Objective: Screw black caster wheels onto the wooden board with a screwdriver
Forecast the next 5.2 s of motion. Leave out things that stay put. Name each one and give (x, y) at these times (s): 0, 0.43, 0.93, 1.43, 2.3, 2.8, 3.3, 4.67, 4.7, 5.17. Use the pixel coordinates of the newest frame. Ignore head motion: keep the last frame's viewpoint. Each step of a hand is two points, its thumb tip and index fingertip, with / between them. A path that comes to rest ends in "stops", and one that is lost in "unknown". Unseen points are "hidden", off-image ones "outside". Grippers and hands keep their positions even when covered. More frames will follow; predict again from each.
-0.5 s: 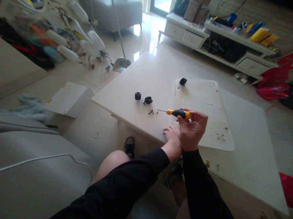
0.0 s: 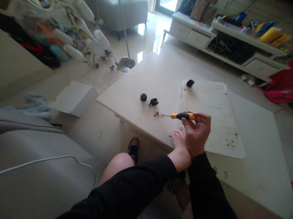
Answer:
yellow and black screwdriver: (180, 116) (180, 117) (187, 117) (189, 117) (210, 120) (214, 122) (221, 124) stops
small dark screw: (162, 115) (162, 115) (163, 114) (164, 110) (174, 115) (177, 117) (177, 115) (175, 117) stops
left hand: (181, 136)/(180, 133) (181, 140)/(180, 137) (183, 139)/(185, 133) (182, 139)/(184, 132) (177, 131)/(177, 126) (165, 125)/(166, 125) (175, 119)/(178, 117) (174, 118)/(180, 115) stops
right hand: (181, 119)/(193, 115) (181, 121)/(192, 116) (189, 120)/(203, 117) (191, 119)/(207, 119) (216, 121)/(233, 123) (223, 124)/(238, 124) (234, 125)/(247, 128) stops

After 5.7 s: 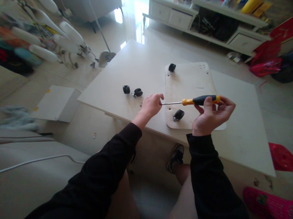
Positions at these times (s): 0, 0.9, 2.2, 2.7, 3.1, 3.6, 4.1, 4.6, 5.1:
yellow and black screwdriver: (196, 101) (208, 100) (192, 103) (186, 103) (185, 104) (181, 102) (183, 105) stops
small dark screw: (161, 105) (171, 105) (173, 117) (171, 118) (171, 119) hidden hidden hidden hidden
left hand: (157, 105)/(164, 101) (160, 110)/(166, 103) (169, 115)/(180, 113) (170, 110)/(179, 108) (177, 112)/(182, 110) (181, 113)/(185, 108) (185, 112)/(190, 102) (186, 111)/(188, 102) (181, 113)/(186, 104)
right hand: (207, 98)/(219, 99) (217, 97)/(234, 94) (189, 105)/(206, 93) (181, 105)/(195, 93) (178, 105)/(194, 95) (182, 105)/(187, 94) (186, 103)/(189, 95) (183, 101)/(191, 94) (184, 102)/(193, 94)

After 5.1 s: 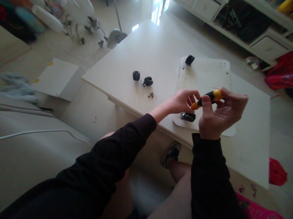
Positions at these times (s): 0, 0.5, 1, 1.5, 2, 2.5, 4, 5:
yellow and black screwdriver: (204, 100) (203, 100) (202, 100) (202, 99) (204, 101) (204, 103) (202, 100) (250, 129)
left hand: (192, 111)/(200, 103) (192, 111)/(197, 107) (191, 110)/(197, 107) (189, 109)/(195, 107) (191, 110)/(196, 108) (191, 111)/(195, 110) (189, 110)/(196, 107) (171, 113)/(172, 109)
right hand: (205, 99)/(218, 92) (204, 100)/(219, 92) (203, 100)/(216, 88) (209, 101)/(221, 86) (203, 100)/(219, 90) (198, 99)/(216, 90) (196, 100)/(213, 90) (274, 131)/(281, 127)

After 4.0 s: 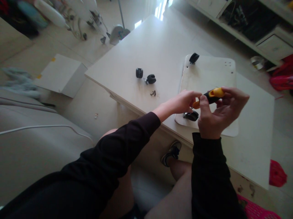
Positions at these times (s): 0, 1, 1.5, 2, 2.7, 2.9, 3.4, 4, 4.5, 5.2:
yellow and black screwdriver: (206, 99) (254, 130) (224, 138) (220, 146) (192, 147) (186, 143) (181, 148) (170, 139) (175, 133) (213, 123)
wooden board with casters: (208, 91) (208, 91) (204, 93) (210, 102) (235, 121) (232, 121) (229, 120) stops
small dark screw: hidden hidden hidden hidden hidden hidden hidden hidden (149, 93) (162, 107)
left hand: (192, 109)/(199, 106) (173, 111)/(174, 108) (179, 122)/(173, 114) unknown
right hand: (200, 99)/(219, 89) (278, 132)/(285, 128) (232, 124)/(229, 124) (230, 134)/(225, 133) (204, 129)/(201, 136) (196, 127)/(194, 133) (185, 132)/(182, 133) (161, 139)/(163, 139) (167, 132)/(169, 130) (226, 115)/(228, 110)

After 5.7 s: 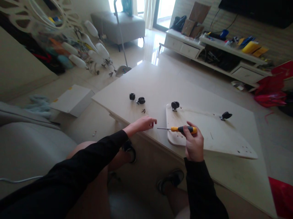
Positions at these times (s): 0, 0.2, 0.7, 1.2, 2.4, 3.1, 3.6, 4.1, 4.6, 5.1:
small dark screw: (152, 127) (154, 126) (155, 126) (154, 128) (154, 125) (154, 124) (154, 124) (154, 122) stops
left hand: (151, 127)/(156, 126) (152, 127)/(157, 126) (152, 127)/(159, 125) (152, 127)/(159, 125) (152, 126)/(159, 124) (152, 123)/(158, 121) (153, 123)/(158, 121) (152, 121)/(158, 119) stops
right hand: (184, 124)/(186, 122) (182, 127)/(186, 124) (180, 126)/(186, 124) (178, 125)/(184, 124) (180, 126)/(185, 125) (180, 126)/(184, 125) stops

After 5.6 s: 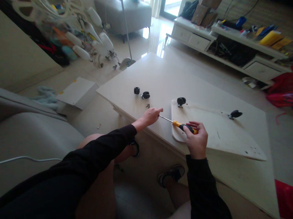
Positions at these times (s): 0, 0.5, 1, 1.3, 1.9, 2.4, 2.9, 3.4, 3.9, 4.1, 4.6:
yellow and black screwdriver: (181, 126) (181, 126) (181, 126) (182, 126) (183, 125) (183, 126) (182, 126) (182, 125) (182, 125) (183, 128) (187, 133)
left hand: (157, 115)/(162, 113) (156, 114)/(163, 111) (157, 115)/(163, 112) (158, 115)/(163, 114) (158, 117)/(163, 114) (157, 114)/(163, 114) (158, 114)/(164, 114) (163, 119)/(167, 117) (167, 120)/(169, 118) (169, 121)/(169, 120) (171, 126)/(172, 125)
right hand: (183, 125)/(188, 123) (183, 125)/(188, 123) (184, 125)/(188, 124) (184, 125)/(189, 124) (184, 126)/(189, 124) (185, 127)/(189, 123) (184, 127)/(187, 124) (183, 127)/(187, 124) (183, 129)/(187, 124) (184, 131)/(187, 125) (188, 138)/(189, 130)

